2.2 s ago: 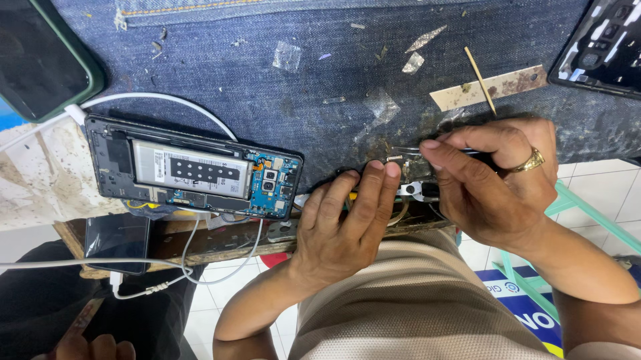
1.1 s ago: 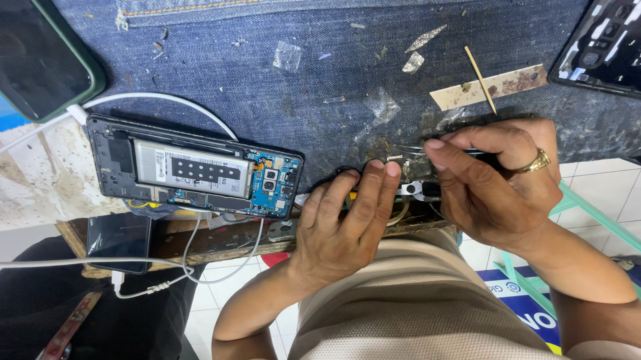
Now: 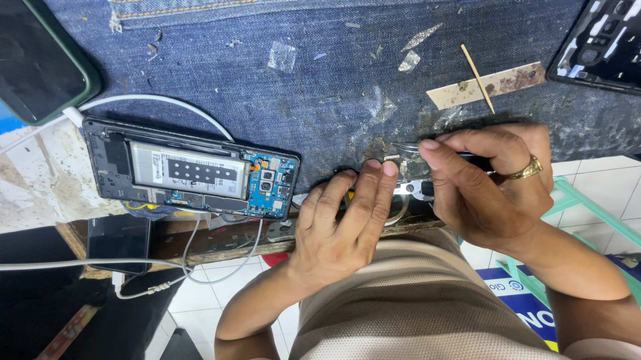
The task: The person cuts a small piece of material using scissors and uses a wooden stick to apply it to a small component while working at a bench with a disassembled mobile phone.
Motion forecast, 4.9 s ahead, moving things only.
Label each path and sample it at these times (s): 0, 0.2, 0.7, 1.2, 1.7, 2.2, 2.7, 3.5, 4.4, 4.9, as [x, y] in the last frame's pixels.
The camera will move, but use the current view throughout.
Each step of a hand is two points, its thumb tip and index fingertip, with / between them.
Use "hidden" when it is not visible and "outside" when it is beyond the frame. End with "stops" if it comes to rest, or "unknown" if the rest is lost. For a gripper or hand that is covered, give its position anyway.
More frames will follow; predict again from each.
light blue curved tweezers: [459, 153] [459, 153] [458, 153] [459, 155] [456, 158] [458, 156] [458, 156] [481, 115] stops
thin wooden stick: [478, 78] [478, 78] [478, 78] [478, 78] [478, 78] [478, 78] [478, 78] [478, 78] [429, 158] [419, 159]
right hand: [432, 148]/[424, 145] [433, 150]/[424, 146] [431, 151]/[423, 146] [434, 149]/[424, 147] [431, 162]/[425, 158] [431, 161]/[424, 155] [434, 155]/[426, 153] [496, 102]/[499, 86] [415, 159]/[433, 145] [404, 156]/[419, 147]

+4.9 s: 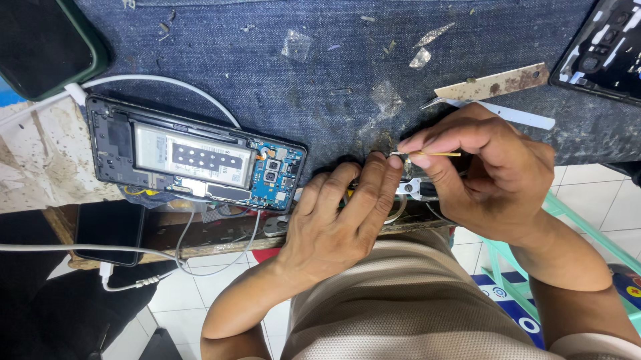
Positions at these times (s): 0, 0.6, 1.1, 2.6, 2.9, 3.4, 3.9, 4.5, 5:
thin wooden stick: [428, 153] [426, 154] [428, 153] [427, 156] [434, 152] [430, 151] [427, 152] [509, 72] [565, 44]
left hand: [378, 199]/[391, 156] [377, 199]/[392, 158] [378, 198]/[392, 157] [378, 201]/[393, 158] [378, 199]/[393, 157] [376, 200]/[391, 154] [375, 200]/[390, 155] [372, 203]/[393, 159] [368, 212]/[391, 175]
right hand: [413, 150]/[429, 141] [413, 149]/[428, 142] [413, 149]/[430, 142] [413, 152]/[431, 145] [419, 151]/[436, 140] [416, 147]/[433, 139] [413, 148]/[429, 140] [519, 93]/[528, 81] [460, 178]/[464, 170]

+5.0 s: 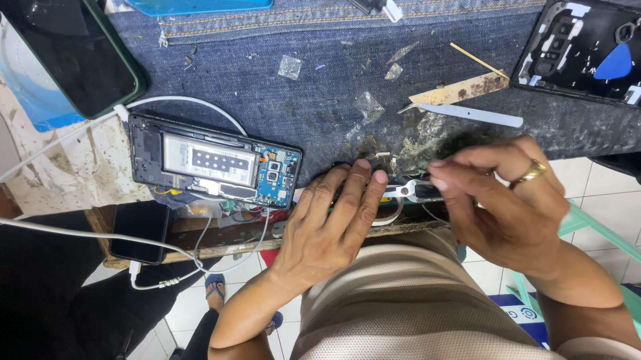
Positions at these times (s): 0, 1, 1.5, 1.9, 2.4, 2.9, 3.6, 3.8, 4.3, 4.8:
large metal scissors: [406, 191] [406, 191] [415, 188] [485, 200] [504, 211] [545, 209] [504, 212] [499, 213] [472, 258] [420, 272]
clear plastic bag: hidden [342, 227] [297, 232] [305, 218] [359, 222] [373, 249] [366, 230] [366, 222] [347, 212] [357, 211]
left hand: [360, 210]/[375, 174] [317, 259]/[316, 250] [312, 254]/[300, 246] [333, 250]/[306, 237] [371, 274]/[368, 260] [400, 294]/[388, 277] [400, 279]/[391, 253] [393, 271]/[391, 249] [379, 274]/[361, 239] [377, 268]/[338, 235]
right hand: [440, 176]/[438, 167] [559, 144]/[549, 138] [471, 209]/[438, 174] [534, 227]/[518, 196] [431, 257]/[467, 247] [449, 255]/[486, 240] [421, 256]/[452, 244] [423, 254]/[454, 242] [454, 331]/[447, 272] [422, 325]/[426, 278]

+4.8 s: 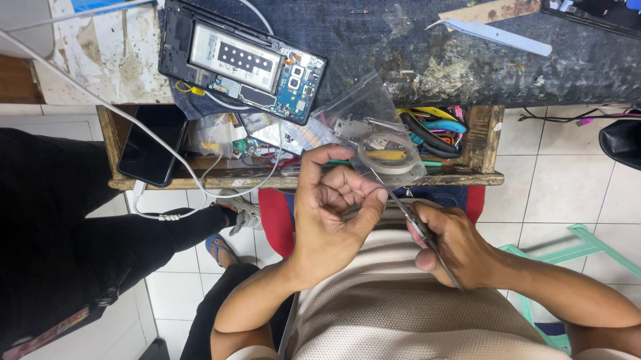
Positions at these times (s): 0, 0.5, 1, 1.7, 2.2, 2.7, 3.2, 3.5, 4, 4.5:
large metal scissors: [421, 228] [413, 226] [436, 233] [434, 165] [426, 150] [430, 204] [429, 201] [425, 221] [420, 227] [419, 229]
clear plastic bag: [371, 130] [368, 135] [339, 145] [350, 182] hidden hidden hidden hidden hidden hidden
small clear plastic piece: hidden hidden hidden hidden [347, 210] [386, 188] [378, 188] [385, 197] [388, 194] [389, 194]
left hand: [381, 194]/[350, 152] [381, 196]/[351, 156] [352, 202]/[325, 163] [363, 239]/[351, 187] [340, 206]/[307, 198] [381, 190]/[347, 182] [376, 190]/[347, 180] [379, 200]/[383, 165] [381, 196]/[385, 189] [382, 195]/[387, 192]
right hand: [419, 262]/[426, 238] [414, 251]/[421, 243] [431, 256]/[444, 250] [394, 210]/[420, 202] [412, 190]/[436, 182] [413, 251]/[442, 198] [413, 239]/[449, 205] [415, 258]/[428, 228] [425, 264]/[427, 247] [437, 269]/[417, 249]

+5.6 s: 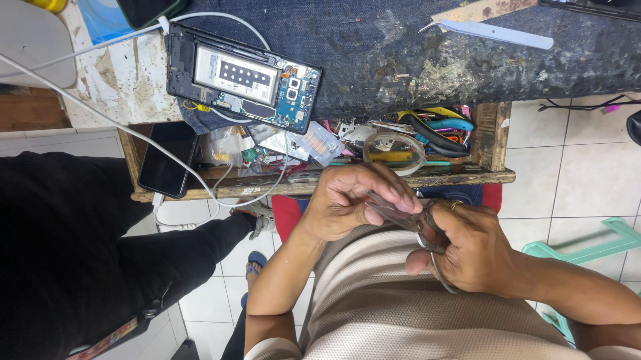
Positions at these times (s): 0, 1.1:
large metal scissors: [422, 224] [422, 240]
right hand: [405, 272]/[432, 235] [436, 280]/[432, 260]

